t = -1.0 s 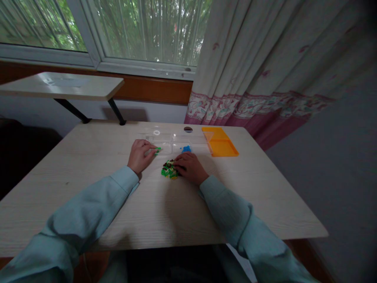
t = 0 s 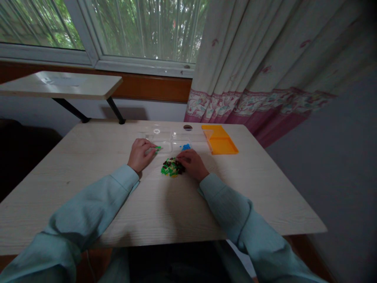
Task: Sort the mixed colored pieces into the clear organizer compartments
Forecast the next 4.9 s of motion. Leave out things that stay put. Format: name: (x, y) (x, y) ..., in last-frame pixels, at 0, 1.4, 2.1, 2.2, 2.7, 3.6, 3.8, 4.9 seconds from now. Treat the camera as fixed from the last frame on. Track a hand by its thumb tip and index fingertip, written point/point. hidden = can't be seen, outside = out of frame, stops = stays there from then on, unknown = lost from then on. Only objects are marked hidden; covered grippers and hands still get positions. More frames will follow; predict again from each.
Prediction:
left hand: (156, 149)/(157, 147) (161, 155)/(165, 149) (169, 164)/(171, 160) (169, 164)/(170, 160) (161, 154)/(161, 151) (156, 149)/(157, 147) (156, 149)/(157, 147) (166, 163)/(171, 157)
right hand: (177, 159)/(177, 158) (181, 153)/(180, 154) (173, 161)/(173, 162) (173, 161)/(173, 162) (179, 158)/(177, 158) (175, 166)/(174, 164) (175, 166)/(174, 164) (175, 159)/(173, 159)

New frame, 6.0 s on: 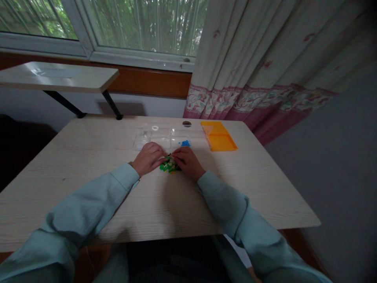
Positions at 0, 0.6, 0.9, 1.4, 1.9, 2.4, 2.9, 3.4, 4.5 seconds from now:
left hand: (166, 160)/(167, 157) (159, 148)/(158, 146) (159, 148)/(158, 147) (159, 148)/(157, 147) (159, 148)/(158, 147) (159, 148)/(158, 147) (159, 148)/(158, 147) (159, 148)/(158, 147) (152, 144)/(155, 141)
right hand: (173, 158)/(170, 157) (178, 163)/(176, 163) (177, 164)/(175, 163) (177, 163)/(175, 164) (177, 164)/(175, 165) (176, 165)/(174, 165) (176, 164)/(175, 164) (177, 162)/(175, 162) (178, 154)/(178, 155)

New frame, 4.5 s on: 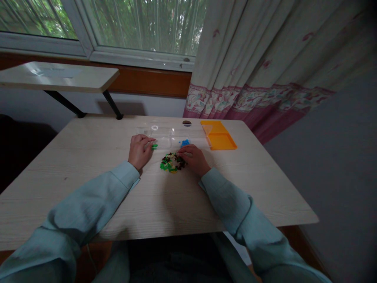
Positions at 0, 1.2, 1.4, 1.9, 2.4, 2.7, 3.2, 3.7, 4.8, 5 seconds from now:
pile of small mixed colored pieces: (173, 163) (173, 163) (173, 163) (170, 162) (173, 160) (173, 160) (173, 160) (165, 160) (169, 159) (170, 160)
left hand: (153, 143)/(155, 140) (168, 160)/(168, 158) (165, 154)/(164, 153) (159, 145)/(156, 145) stops
right hand: (179, 153)/(178, 154) (172, 157)/(171, 159) (176, 155)/(175, 156) (175, 166)/(174, 169) (186, 146)/(184, 151) (183, 148)/(181, 151) (178, 152)/(174, 154) (164, 168)/(161, 167) (173, 167)/(172, 163) (173, 165)/(172, 163)

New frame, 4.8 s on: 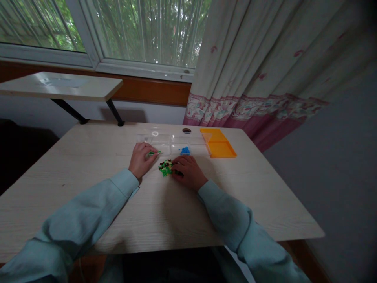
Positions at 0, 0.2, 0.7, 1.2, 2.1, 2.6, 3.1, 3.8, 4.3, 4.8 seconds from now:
left hand: (158, 153)/(156, 153) (158, 153)/(157, 153) (158, 153)/(157, 153) (154, 151)/(153, 150) (167, 166)/(170, 161) (166, 165)/(166, 162) (157, 152)/(155, 150) (158, 153)/(156, 151) (155, 152)/(153, 149) (160, 156)/(163, 150)
right hand: (173, 174)/(172, 170) (173, 173)/(171, 171) (173, 171)/(171, 170) (176, 164)/(174, 164) (173, 163)/(172, 165) (174, 163)/(173, 164) (174, 171)/(175, 168) (175, 169)/(174, 167) (180, 160)/(180, 159) (178, 158)/(178, 156)

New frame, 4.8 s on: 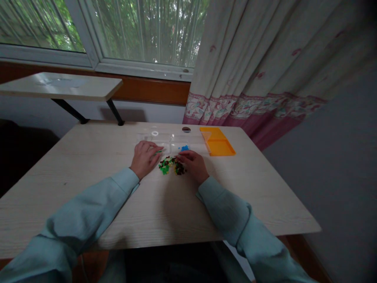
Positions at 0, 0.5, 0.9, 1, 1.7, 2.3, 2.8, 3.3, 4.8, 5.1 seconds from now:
left hand: (160, 155)/(163, 149) (169, 166)/(171, 160) (167, 163)/(168, 159) (164, 159)/(164, 155) (158, 151)/(157, 150) stops
right hand: (179, 156)/(179, 155) (172, 162)/(170, 164) (176, 159)/(171, 162) (180, 157)/(176, 158) (169, 173)/(165, 168) (170, 171)/(166, 165) (175, 162)/(169, 157) (181, 175)/(177, 165) (185, 164)/(182, 165) (182, 160)/(180, 161)

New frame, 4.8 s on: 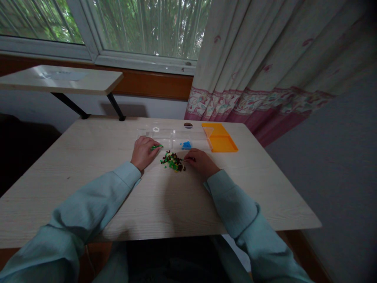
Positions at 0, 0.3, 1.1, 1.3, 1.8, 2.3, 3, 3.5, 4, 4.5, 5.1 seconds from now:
left hand: (160, 147)/(159, 146) (159, 147)/(159, 145) (170, 161)/(174, 155) (170, 161)/(173, 157) (165, 151)/(163, 149) (158, 145)/(156, 145) (157, 145)/(158, 143) (169, 160)/(174, 154) (163, 150)/(162, 148) (159, 146)/(157, 145) (157, 145)/(156, 144)
right hand: (187, 160)/(184, 161) (183, 156)/(181, 157) (175, 158)/(175, 159) (175, 158)/(174, 159) (178, 163)/(176, 162) (175, 165)/(173, 163) (177, 159)/(175, 158) (175, 158)/(173, 158) (180, 156)/(178, 156) (175, 163)/(175, 162) (173, 163)/(173, 163)

